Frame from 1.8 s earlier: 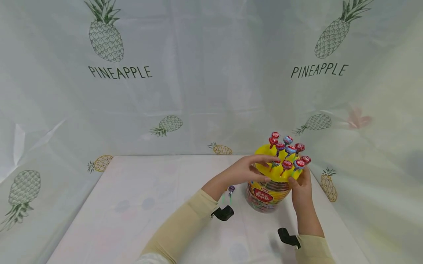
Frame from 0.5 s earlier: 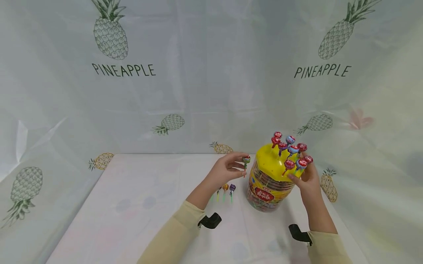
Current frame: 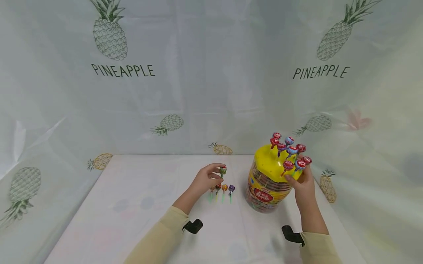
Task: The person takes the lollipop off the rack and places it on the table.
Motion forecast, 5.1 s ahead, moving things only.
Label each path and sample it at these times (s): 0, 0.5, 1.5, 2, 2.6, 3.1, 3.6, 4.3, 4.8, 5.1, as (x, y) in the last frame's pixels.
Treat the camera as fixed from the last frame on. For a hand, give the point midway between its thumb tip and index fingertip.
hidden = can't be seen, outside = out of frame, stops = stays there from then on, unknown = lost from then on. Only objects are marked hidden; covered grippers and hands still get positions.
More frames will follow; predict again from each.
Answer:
green lollipop with red stick: (223, 172) (209, 179) (206, 188) stops
left hand: (226, 175) (211, 182) (209, 192) (209, 191) (209, 185) (227, 163) (255, 146) (277, 149) (278, 148) (275, 142)

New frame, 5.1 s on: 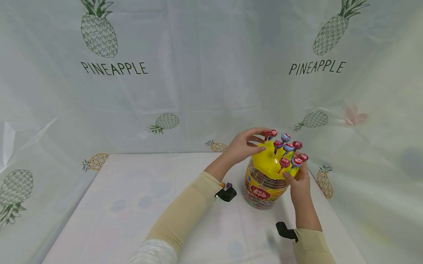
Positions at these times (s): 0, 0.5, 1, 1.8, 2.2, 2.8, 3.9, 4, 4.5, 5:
red lollipop with yellow stick: (267, 135) (242, 141) (216, 160) (197, 181) (197, 183) stops
left hand: (271, 140) (246, 145) (219, 164) (199, 185) (199, 188) (199, 189) (204, 177) (210, 174) (244, 160) (268, 153)

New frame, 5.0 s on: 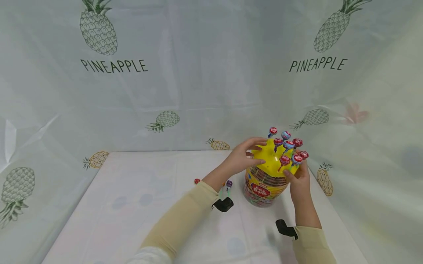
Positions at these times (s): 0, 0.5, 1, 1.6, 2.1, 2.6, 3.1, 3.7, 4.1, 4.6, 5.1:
purple lollipop: (278, 143) (277, 143) (276, 143) (261, 141) (244, 160) (221, 169) (193, 174) (188, 181) stops
left hand: (269, 151) (281, 153) (282, 155) (267, 149) (248, 166) (223, 174) (195, 179) (191, 186) (192, 187) stops

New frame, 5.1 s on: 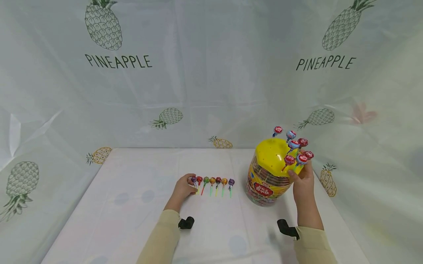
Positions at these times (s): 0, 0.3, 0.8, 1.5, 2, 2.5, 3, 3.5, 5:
red lollipop with red stick: (289, 161) (289, 161) (289, 161) (289, 161) (289, 161) (289, 161) (290, 162) (291, 159) (230, 193)
left hand: (196, 185) (197, 185) (197, 185) (209, 162) (249, 155) (283, 166) (292, 172) (293, 167) (234, 197)

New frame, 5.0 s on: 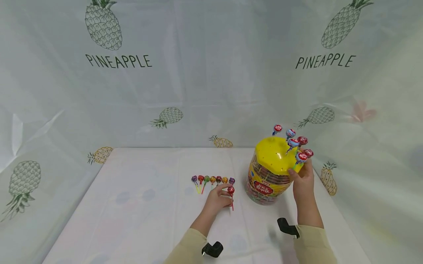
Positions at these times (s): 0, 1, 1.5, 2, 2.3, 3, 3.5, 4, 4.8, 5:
left hand: (234, 195) (234, 204) (235, 205) (235, 205) (234, 205) (234, 204) (244, 168) (265, 141) (284, 138) (284, 138)

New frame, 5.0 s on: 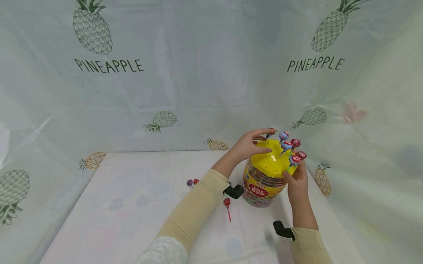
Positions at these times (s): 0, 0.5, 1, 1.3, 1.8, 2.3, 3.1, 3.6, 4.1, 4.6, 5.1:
blue lollipop with red top: (270, 133) (270, 128) (253, 137) (240, 152) (227, 176) (222, 193) (217, 203) stops
left hand: (277, 141) (277, 135) (259, 143) (246, 157) (232, 181) (227, 198) (219, 208) (221, 208) (220, 208) (223, 192) (249, 164)

